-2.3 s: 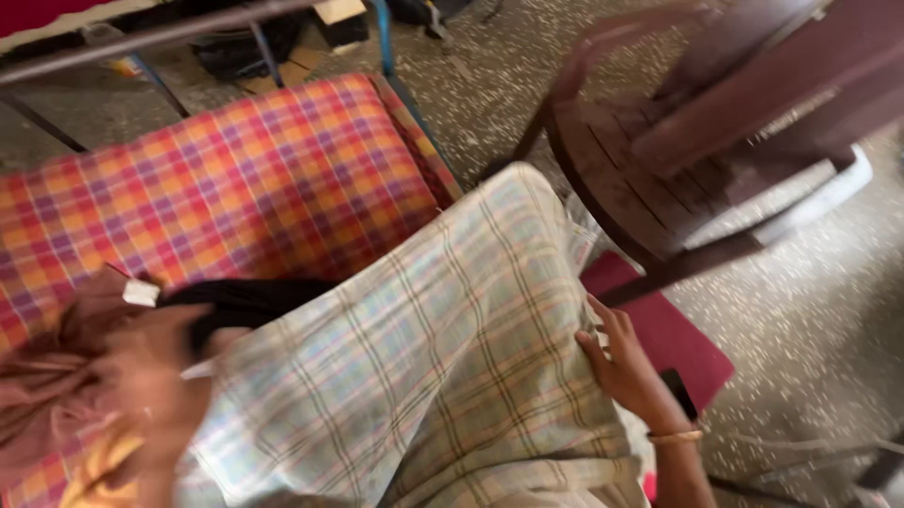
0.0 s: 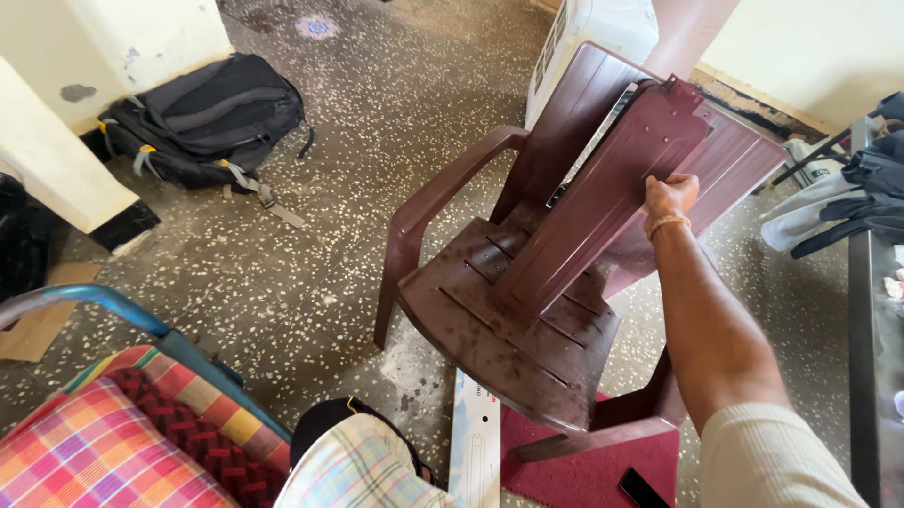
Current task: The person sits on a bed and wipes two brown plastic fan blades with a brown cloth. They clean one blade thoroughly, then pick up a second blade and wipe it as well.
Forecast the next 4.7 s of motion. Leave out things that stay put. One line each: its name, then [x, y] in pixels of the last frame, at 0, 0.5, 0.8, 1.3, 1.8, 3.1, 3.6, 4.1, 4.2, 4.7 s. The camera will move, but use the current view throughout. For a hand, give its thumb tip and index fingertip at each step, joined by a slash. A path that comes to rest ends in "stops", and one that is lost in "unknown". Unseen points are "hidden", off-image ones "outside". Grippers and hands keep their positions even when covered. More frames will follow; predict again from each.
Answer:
brown fan blade: [605, 198] [631, 165] [541, 217] outside outside outside outside outside outside [162, 468]
right hand: [650, 173]/[673, 172] [674, 143]/[704, 116] [571, 171]/[584, 157] outside outside unknown

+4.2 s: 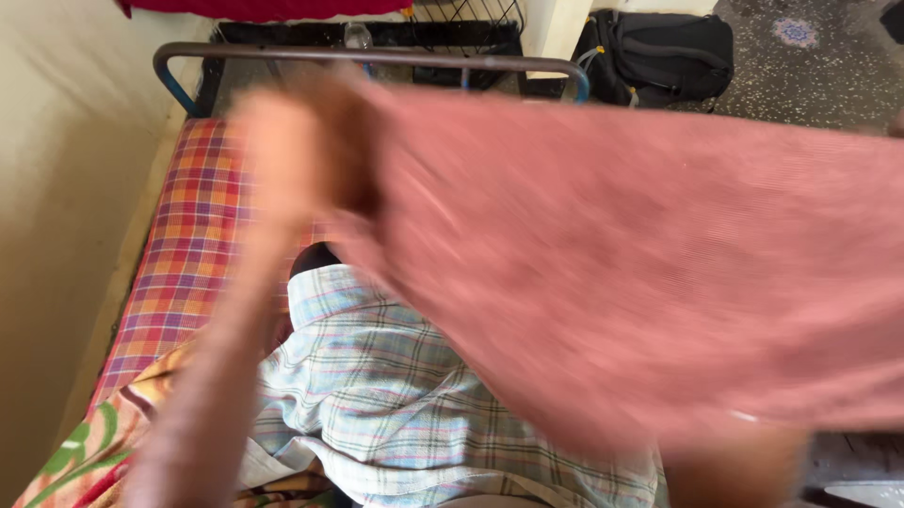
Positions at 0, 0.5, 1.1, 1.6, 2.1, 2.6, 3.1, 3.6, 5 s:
brown fan blade: [481, 223] [480, 221] [493, 209] [496, 216] [495, 216] [492, 213] stops
brown cloth: [621, 261] [519, 351] [460, 310] [459, 315] [465, 316] [461, 321] stops
left hand: [428, 127]/[424, 124] [356, 211]/[330, 222] [368, 178]/[388, 191] [381, 189]/[397, 201] [365, 189]/[388, 200] [368, 192]/[385, 202] [379, 195]/[392, 205] [375, 188]/[386, 201] [366, 187]/[379, 200]
right hand: [584, 309]/[597, 313] [465, 280]/[474, 282] [415, 217]/[420, 205] [407, 225]/[414, 220] [412, 224]/[411, 219] [388, 229]/[393, 219] [412, 237]/[412, 231] [426, 212]/[423, 207] [428, 239]/[417, 213]

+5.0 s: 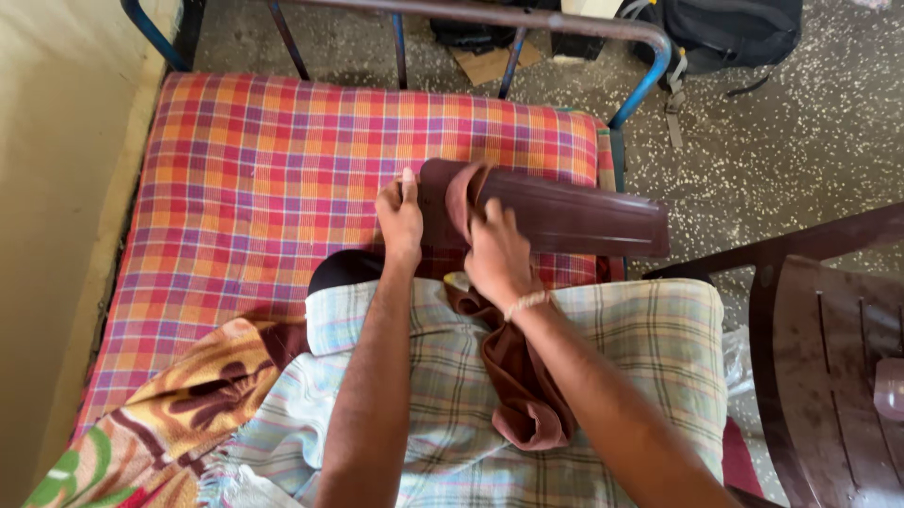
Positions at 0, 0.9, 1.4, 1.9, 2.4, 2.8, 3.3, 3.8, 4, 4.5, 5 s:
brown fan blade: [542, 213] [547, 210] [553, 208] [550, 208] [546, 203] [541, 204] [542, 204] [540, 200] [537, 201] [538, 210] [533, 181]
brown cloth: [511, 346] [511, 340] [516, 339] [517, 341] [508, 344] [508, 344] [508, 344] [508, 344] [508, 344] [519, 371] [507, 324]
left hand: [407, 172]/[421, 188] [417, 170]/[428, 189] [419, 166]/[430, 184] [420, 166]/[431, 184] [416, 164]/[430, 183] [419, 163]/[435, 176] [419, 163]/[435, 175] [417, 162]/[435, 173] [417, 160]/[433, 174] [438, 181]/[439, 190] [416, 183]/[427, 176]
right hand: [481, 246]/[470, 213] [487, 240]/[479, 202] [499, 245]/[488, 209] [505, 240]/[500, 211] [488, 208]/[498, 210] [466, 188]/[475, 185] [478, 176]/[484, 174] [472, 186]/[476, 183] [485, 222]/[491, 221] [490, 313]/[507, 314] [535, 173]/[539, 176]

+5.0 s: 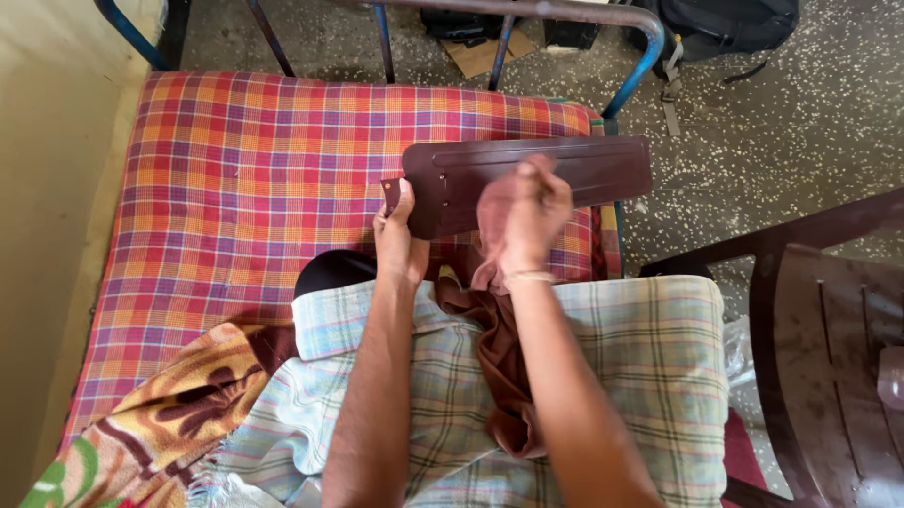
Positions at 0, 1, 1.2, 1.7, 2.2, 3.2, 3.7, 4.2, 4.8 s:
brown fan blade: [523, 176] [513, 175] [513, 181] [518, 176] [521, 182] [514, 177] [511, 183] [511, 195] [500, 183]
brown cloth: [500, 325] [499, 345] [515, 357] [516, 361] [518, 370] [509, 362] [502, 362] [497, 369] [504, 354]
left hand: [402, 183]/[413, 175] [389, 183]/[404, 174] [386, 184]/[400, 180] [391, 189]/[417, 180] [403, 203]/[417, 193] [392, 183]/[394, 177] stops
right hand: [524, 168]/[528, 171] [464, 203]/[468, 189] [439, 233]/[430, 195] [438, 232]/[425, 209] [448, 244]/[448, 233] [473, 203]/[472, 196] [426, 216]/[423, 207] [424, 191]/[420, 142] [446, 194]/[434, 176]

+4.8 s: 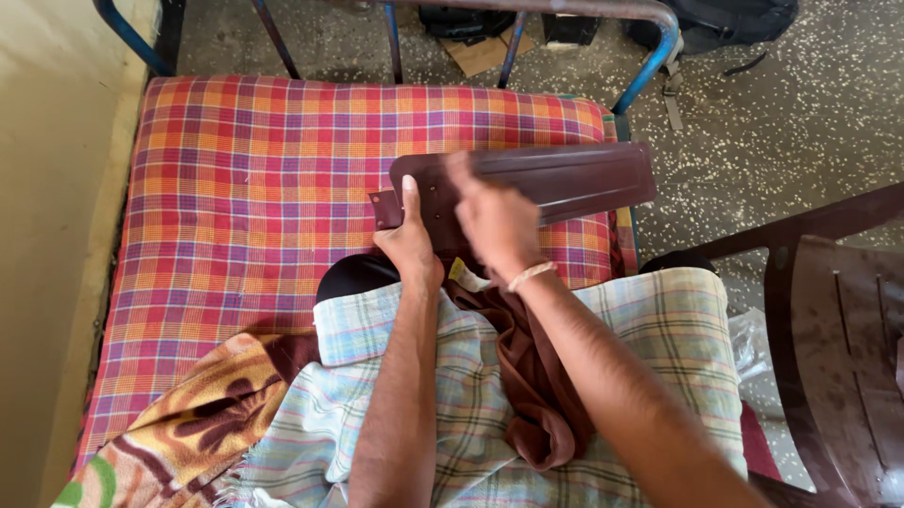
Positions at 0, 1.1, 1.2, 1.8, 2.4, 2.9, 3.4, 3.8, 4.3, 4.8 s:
left hand: [410, 184]/[411, 183] [387, 182]/[408, 180] [392, 180]/[409, 181] [418, 176]/[407, 172] [414, 180]/[404, 175] [415, 178]/[408, 176] [413, 178]/[406, 173] [413, 178]/[408, 177] [402, 177]/[406, 175] [337, 211]/[364, 199]
right hand: [463, 199]/[449, 182] [435, 234]/[416, 182] [440, 234]/[424, 185] [459, 201]/[474, 208] [459, 211]/[482, 187] [455, 205]/[485, 150] [451, 215]/[468, 202] [458, 241]/[458, 180] [446, 255]/[459, 193] [450, 287]/[433, 222]

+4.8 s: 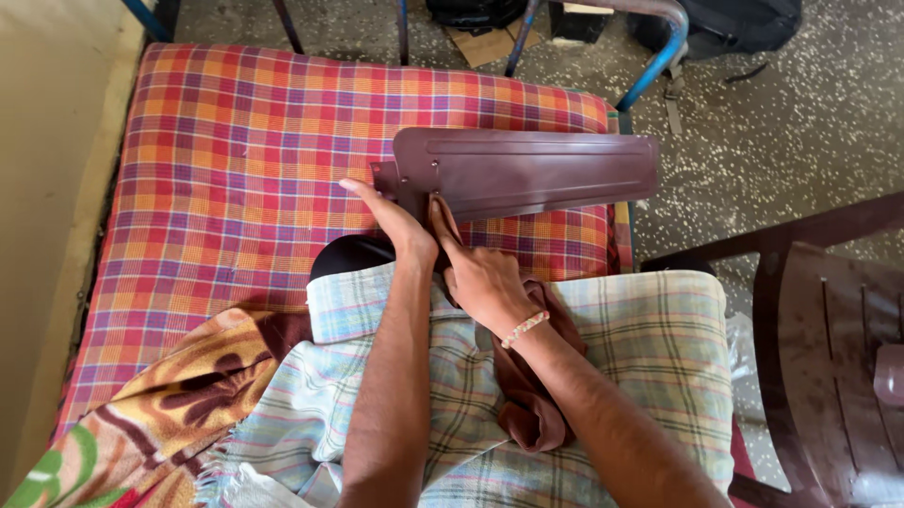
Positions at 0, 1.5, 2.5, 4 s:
brown fan blade: [518, 172] [523, 178] [554, 190] [553, 181]
left hand: [345, 186]/[371, 178] [392, 159]/[406, 162] [453, 234]/[455, 218] [437, 224]/[418, 141]
right hand: [455, 269]/[442, 202] [487, 277]/[471, 223] [503, 263]/[499, 230] [472, 257]/[467, 237]

